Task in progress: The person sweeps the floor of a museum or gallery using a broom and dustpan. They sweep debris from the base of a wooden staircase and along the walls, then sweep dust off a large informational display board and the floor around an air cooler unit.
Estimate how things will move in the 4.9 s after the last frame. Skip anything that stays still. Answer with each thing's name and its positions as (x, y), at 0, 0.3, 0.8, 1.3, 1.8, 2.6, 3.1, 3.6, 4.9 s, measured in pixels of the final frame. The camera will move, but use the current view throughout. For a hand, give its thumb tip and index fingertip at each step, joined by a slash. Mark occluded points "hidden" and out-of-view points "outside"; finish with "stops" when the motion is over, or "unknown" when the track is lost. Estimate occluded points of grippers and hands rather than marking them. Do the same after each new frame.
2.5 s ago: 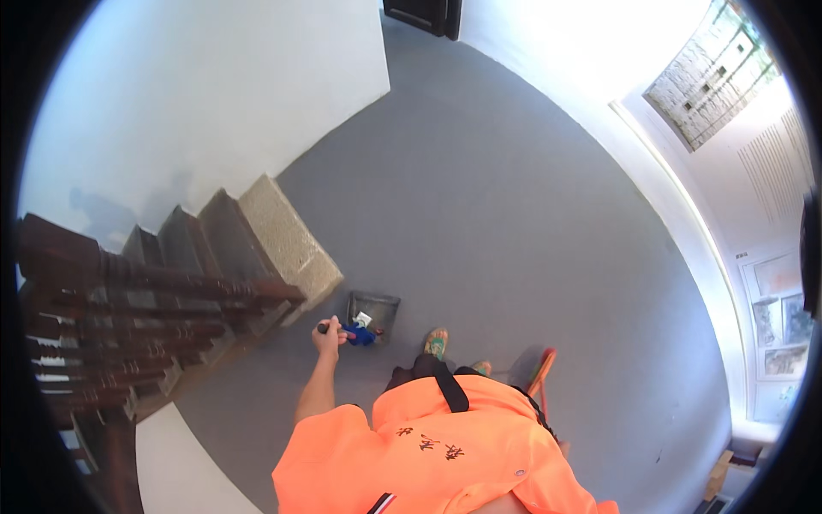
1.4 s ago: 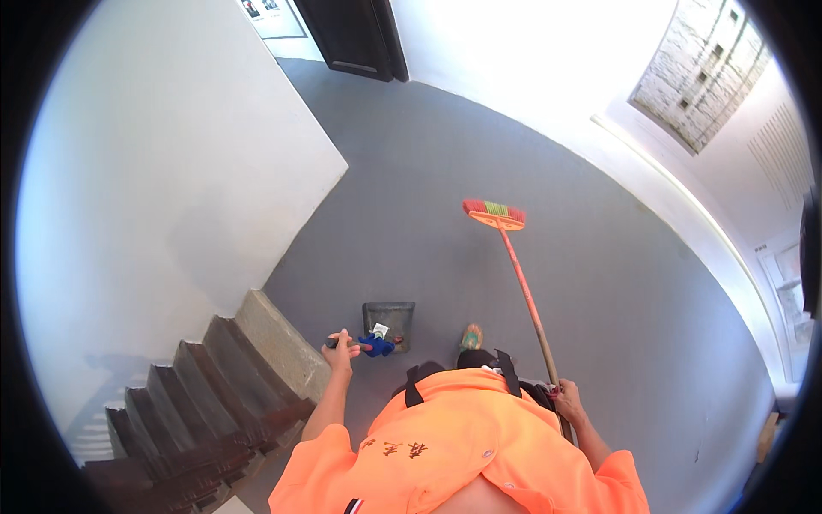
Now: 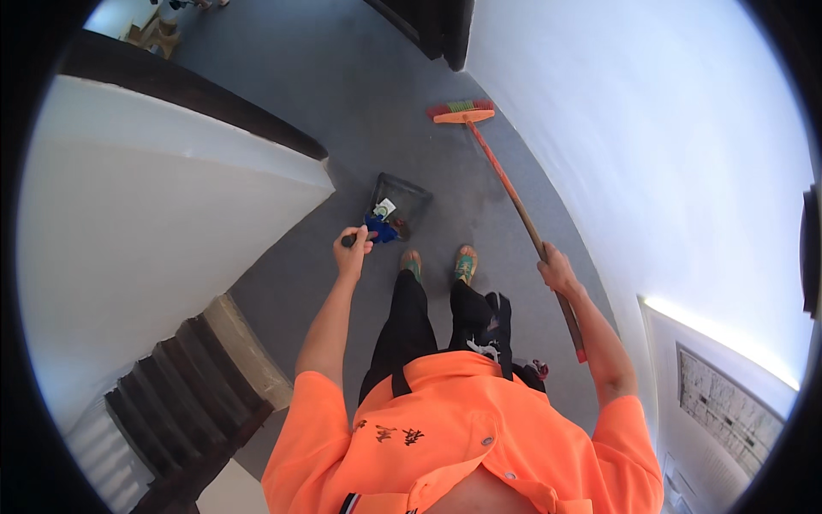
orange long-handled broom: (516, 203) (485, 233) (473, 199) (479, 200) (441, 263) (268, 369) (337, 389) (284, 382) (282, 389)
dark long-handled dustpan with blue cloth: (383, 224) (376, 202) (370, 199) (353, 227) (313, 361) (308, 428) (325, 427) (317, 433) (304, 421)
left hand: (363, 226)/(366, 233) (357, 196)/(360, 204) (361, 196)/(362, 205) (340, 235)/(345, 243) (297, 376)/(305, 377) (313, 447)/(319, 445) (325, 443)/(331, 442) (317, 455)/(324, 454) (300, 436)/(307, 436)
right hand: (544, 261)/(543, 244) (537, 299)/(531, 285) (504, 255)/(504, 244) (525, 275)/(527, 256) (498, 309)/(495, 296) (286, 374)/(276, 361) (400, 452)/(384, 415) (311, 394)/(297, 375) (306, 413)/(301, 385)

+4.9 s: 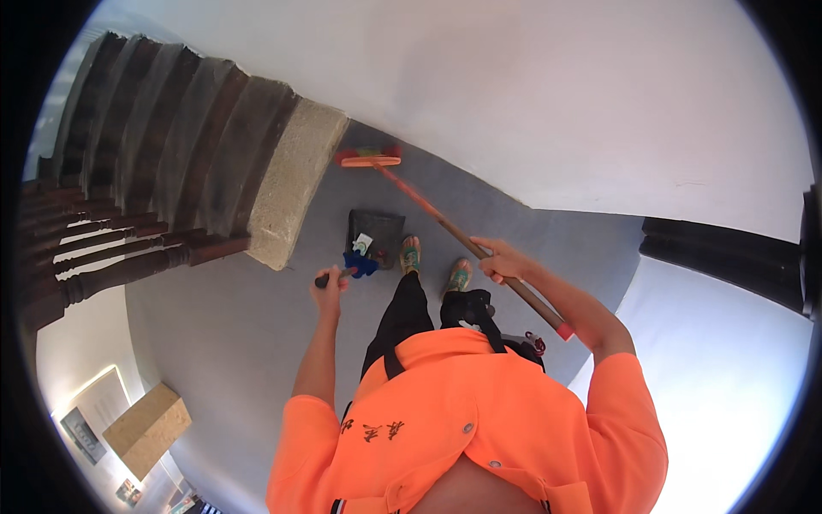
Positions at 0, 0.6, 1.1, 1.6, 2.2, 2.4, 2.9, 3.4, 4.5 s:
orange long-handled broom: (447, 225) (419, 232) (408, 254) (408, 249) (412, 256) (415, 273) (464, 279) (498, 274) (558, 306)
dark long-handled dustpan with blue cloth: (362, 258) (339, 239) (334, 242) (333, 242) (334, 245) (337, 247) (353, 297) (353, 337) (307, 365)
left hand: (335, 268)/(339, 273) (319, 247)/(322, 253) (318, 249)/(321, 257) (318, 253)/(320, 259) (321, 255)/(323, 262) (320, 256)/(323, 263) (318, 311)/(322, 315) (316, 363)/(321, 366) (287, 390)/(291, 391)
right hand: (487, 269)/(476, 240) (494, 285)/(481, 259) (484, 302)/(469, 277) (479, 296)/(465, 275) (465, 301)/(454, 277) (507, 339)/(490, 311) (511, 319)/(493, 290) (526, 309)/(515, 284) (557, 318)/(559, 320)

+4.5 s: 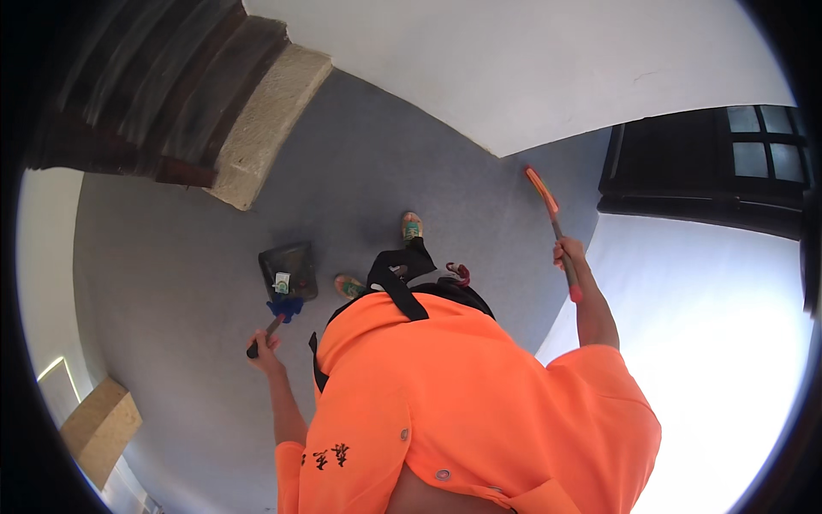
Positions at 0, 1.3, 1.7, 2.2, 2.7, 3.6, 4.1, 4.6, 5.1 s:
orange long-handled broom: (556, 227) (371, 201) (313, 169) (307, 148) (201, 306) (130, 277) (100, 254) (75, 232) (60, 217)
dark long-handled dustpan with blue cloth: (285, 298) (251, 286) (219, 292) (192, 283) (169, 289) (137, 342) (127, 346) (106, 339) (91, 334)
left hand: (258, 331)/(262, 333) (250, 316)/(253, 320) (225, 308)/(228, 314) (191, 294)/(193, 300) (177, 290)/(180, 297) (142, 366)/(148, 367) (123, 359)/(128, 359) (114, 353)/(121, 354) (85, 341)/(89, 339)
right hand: (557, 241)/(559, 242) (396, 221)/(394, 216) (355, 196)/(351, 176) (327, 172)/(336, 148) (230, 364)/(236, 329) (162, 277)/(159, 267) (107, 247)/(105, 249) (72, 222)/(70, 224) (57, 213)/(58, 213)

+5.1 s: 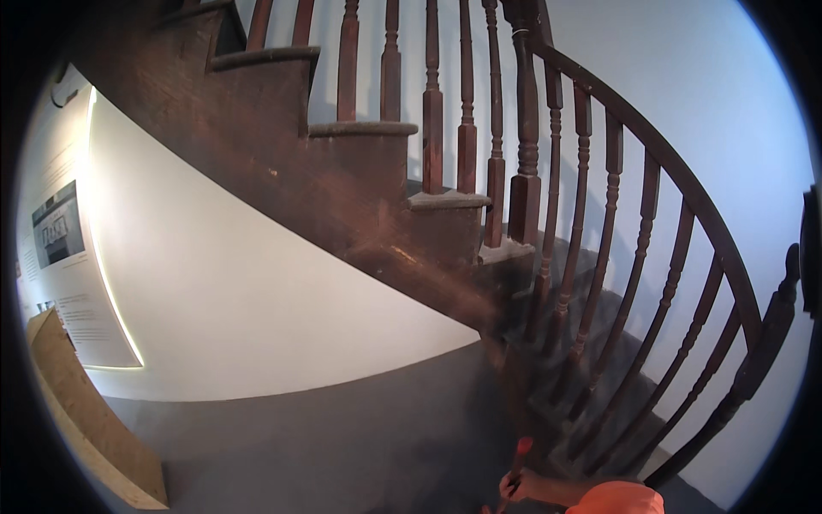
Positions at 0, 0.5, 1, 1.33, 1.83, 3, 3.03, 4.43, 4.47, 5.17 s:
orange long-handled broom: (510, 484) (458, 501) (419, 441) (420, 432) (384, 431) (273, 314) (262, 314) (41, 326) hidden hidden
dark long-handled dustpan with blue cloth: outside outside outside outside outside (233, 499) (233, 501) outside outside hidden
right hand: (505, 476)/(510, 478) (477, 489)/(481, 491) (435, 434)/(439, 437) (424, 435)/(427, 436) (381, 439)/(383, 438) (265, 318)/(266, 319) (255, 319)/(255, 320) (46, 338)/(46, 335) (46, 347)/(46, 344) (102, 433)/(102, 433)

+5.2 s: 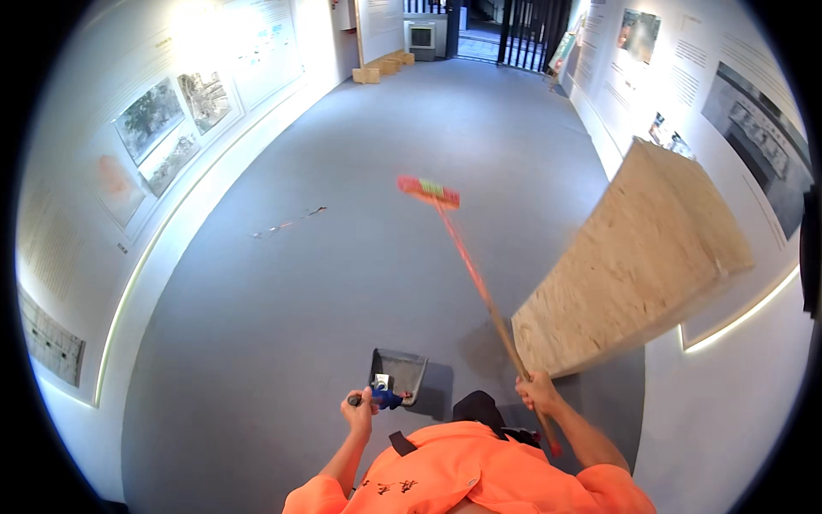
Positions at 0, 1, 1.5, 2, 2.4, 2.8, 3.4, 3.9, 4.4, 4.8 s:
orange long-handled broom: (485, 296) (564, 208) (580, 219) (574, 202) (508, 110) (474, 118) (429, 72) (406, 67) (373, 32) outside
dark long-handled dustpan with blue cloth: (387, 392) (477, 234) (479, 154) (459, 134) (437, 126) (411, 104) (380, 81) (358, 77) (339, 75) (337, 72)
left hand: (367, 389)/(369, 396) (426, 237)/(430, 246) (444, 150)/(444, 155) (426, 137)/(429, 142) (412, 127)/(414, 130) (392, 107)/(393, 110) (362, 85)/(363, 86) (343, 81)/(344, 82) (329, 79)/(331, 80) (321, 73)/(323, 75)
right hand: (519, 386)/(520, 382) (593, 244)/(595, 246) (606, 236)/(610, 241) (595, 217)/(598, 217) (532, 131)/(535, 130) (507, 130)/(513, 137) (449, 81)/(451, 81) (428, 72)/(431, 74) (390, 41)/(392, 41) (347, 1)/(347, 3)

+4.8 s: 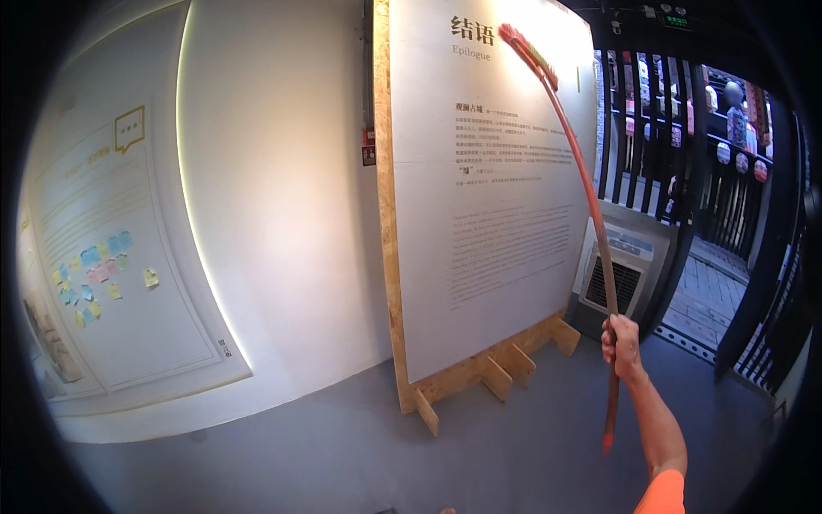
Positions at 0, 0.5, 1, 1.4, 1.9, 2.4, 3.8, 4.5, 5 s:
orange long-handled broom: (598, 225) (521, 70) (520, 181) (460, 231) (519, 398) (607, 237) (574, 326) (647, 218) (619, 76)
left hand: (346, 513)/outside outside outside outside (422, 505)/(422, 504) (437, 466)/(440, 469) (500, 404)/(500, 408) (570, 368)/(572, 375) (551, 327)/(554, 334)
right hand: (614, 316)/(609, 328) (525, 87)/(527, 97) (512, 162)/(511, 172) (537, 323)/(542, 326) (605, 428)/(614, 430) (651, 361)/(647, 378) (638, 371)/(644, 382) (685, 299)/(687, 314) (629, 96)/(629, 106)

